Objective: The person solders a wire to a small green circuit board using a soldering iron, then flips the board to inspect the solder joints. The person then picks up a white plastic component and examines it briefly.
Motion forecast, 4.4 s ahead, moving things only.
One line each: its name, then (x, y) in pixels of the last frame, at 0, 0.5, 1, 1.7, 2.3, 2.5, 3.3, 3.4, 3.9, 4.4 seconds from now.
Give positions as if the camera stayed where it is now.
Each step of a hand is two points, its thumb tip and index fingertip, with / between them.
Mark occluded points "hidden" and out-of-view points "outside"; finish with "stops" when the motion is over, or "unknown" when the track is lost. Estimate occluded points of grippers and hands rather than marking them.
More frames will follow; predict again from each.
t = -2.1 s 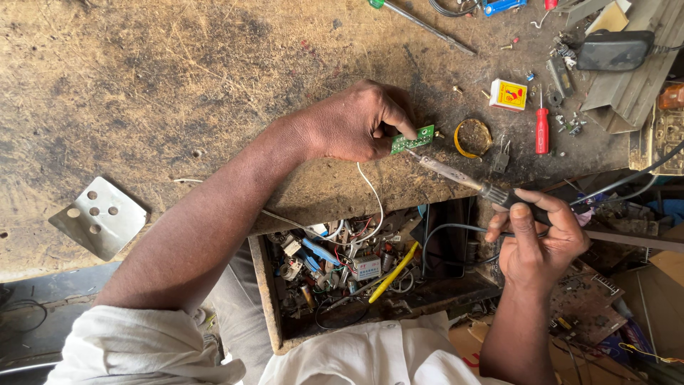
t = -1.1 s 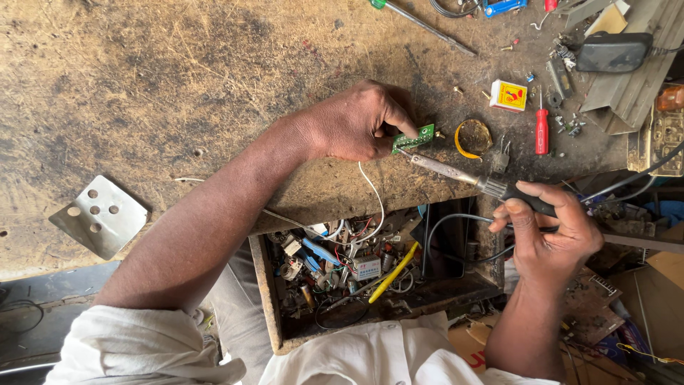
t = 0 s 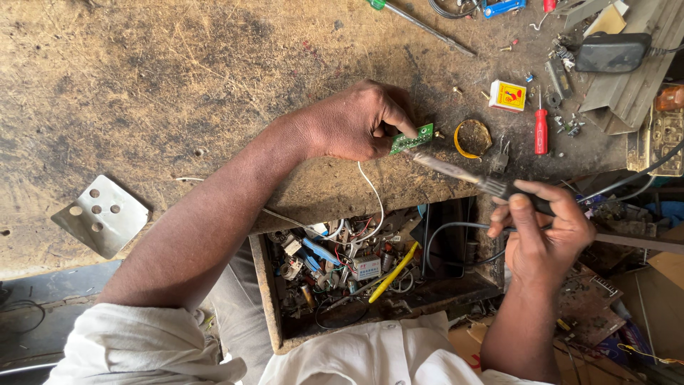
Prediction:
right hand: (517, 196)/(520, 186) (513, 203)/(513, 198) (506, 202)/(509, 192) (501, 202)/(506, 191) (504, 202)/(505, 195) (504, 202)/(505, 196) (505, 202)/(506, 195) (505, 202)/(509, 195) (503, 194)/(507, 184) (505, 199)/(508, 187)

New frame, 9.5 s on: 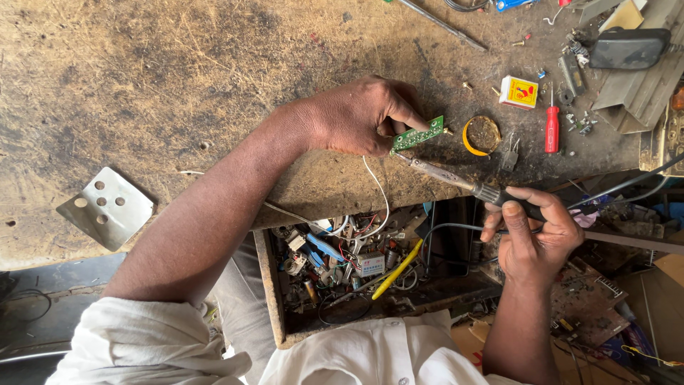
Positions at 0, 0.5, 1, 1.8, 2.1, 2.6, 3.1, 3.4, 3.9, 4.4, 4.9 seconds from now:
soldering iron with black handle: (483, 191) (471, 208) (458, 215) (475, 204) (471, 203) (464, 209) stops
right hand: (508, 203)/(510, 193) (490, 222)/(494, 213) (471, 234)/(483, 221) (495, 222)/(500, 209) (491, 221)/(496, 208) (480, 228)/(486, 215) (475, 226)/(484, 214) (481, 223)/(486, 212) stops

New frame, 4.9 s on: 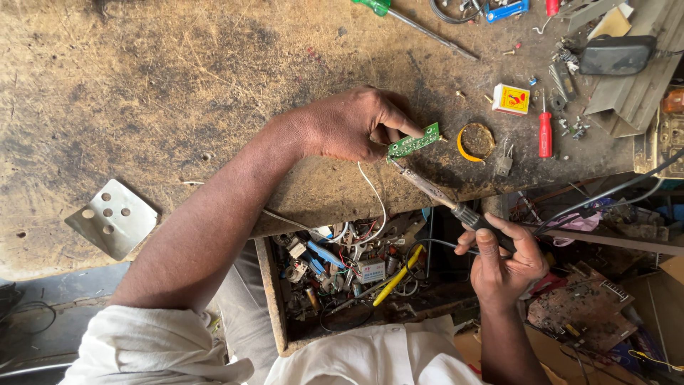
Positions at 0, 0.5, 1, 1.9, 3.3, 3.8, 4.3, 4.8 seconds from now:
small green and tan circuit board: (414, 141) (414, 145) (412, 145) (399, 146) (420, 131) (433, 133) (417, 127) (416, 127)
soldering iron with black handle: (463, 213) (548, 204) (616, 209) outside (608, 157) stops
white wire: (374, 235) (373, 234) (371, 235) (354, 238) (373, 224) (374, 222) (372, 220) (370, 215)
left hand: (380, 156)/(423, 138) (381, 156)/(426, 137) (379, 157)/(424, 140) (364, 156)/(408, 141) (384, 138)/(437, 123) (398, 145)/(437, 105) (396, 144)/(424, 116) (393, 134)/(418, 105)
right hand: (483, 232)/(486, 219) (574, 227)/(565, 224) (644, 243)/(628, 241) outside (440, 127)/(449, 105) (445, 140)/(456, 131) (431, 150)/(445, 136) (438, 142)/(443, 130)

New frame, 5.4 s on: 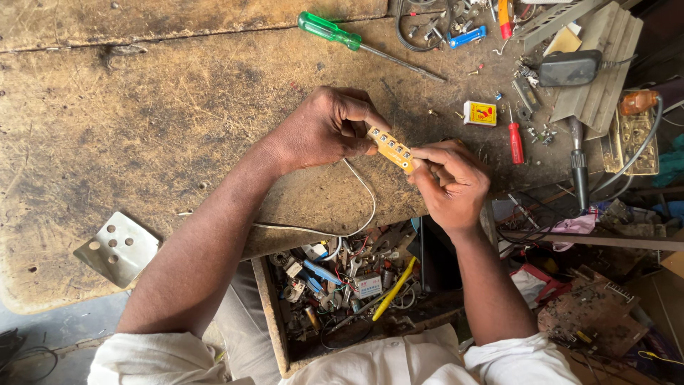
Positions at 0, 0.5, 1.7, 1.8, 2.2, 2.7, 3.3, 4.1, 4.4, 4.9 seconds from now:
small green and tan circuit board: (393, 150) (393, 154) (391, 157) (391, 156) (395, 159) (395, 163) (397, 160) stops
left hand: (375, 153)/(393, 132) (377, 158)/(398, 138) (380, 165)/(397, 147) (383, 163)/(399, 145) (387, 161)/(397, 143) (382, 155)/(395, 146) (385, 146)/(401, 138) (378, 145)/(400, 142) (377, 146)/(399, 141) (382, 141)/(400, 136)
right hand: (419, 161)/(416, 151) (413, 160)/(411, 150) (408, 161)/(409, 156) (410, 161)/(409, 155) (408, 161)/(410, 153) (405, 161)/(407, 154) (407, 160)/(410, 153) stops

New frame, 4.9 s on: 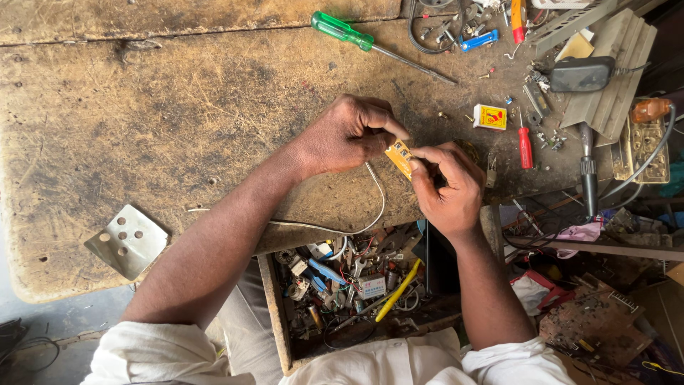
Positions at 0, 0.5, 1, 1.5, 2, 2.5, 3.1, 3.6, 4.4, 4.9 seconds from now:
small green and tan circuit board: (403, 159) (404, 158) (409, 152) (411, 142) (405, 139) (413, 134) (467, 98) outside outside outside
white wire: (368, 228) (369, 227) (367, 226) (367, 220) (365, 213) (361, 211) (375, 188) (526, 23) (455, 36) (455, 36)
grey-white plastic funnel-shaped component: (435, 1) (435, 1) (435, 1) (435, 1) (435, 1) (435, 1) (435, 1) (435, 1) outside (450, 106)
left hand: (389, 142)/(408, 138) (388, 143)/(408, 140) (387, 138)/(405, 131) (386, 137)/(410, 117) (387, 124)/(403, 112) (390, 124)/(393, 111) (380, 129)/(398, 101) (381, 123)/(396, 98) (368, 113)/(371, 104) (389, 135)/(393, 80)
right hand: (416, 160)/(418, 151) (417, 158)/(418, 148) (412, 164)/(420, 138) (411, 162)/(425, 137) (396, 168)/(415, 135) (412, 159)/(426, 130) (473, 129)/(487, 104) (641, 15)/outside outside (448, 124)/(452, 116)

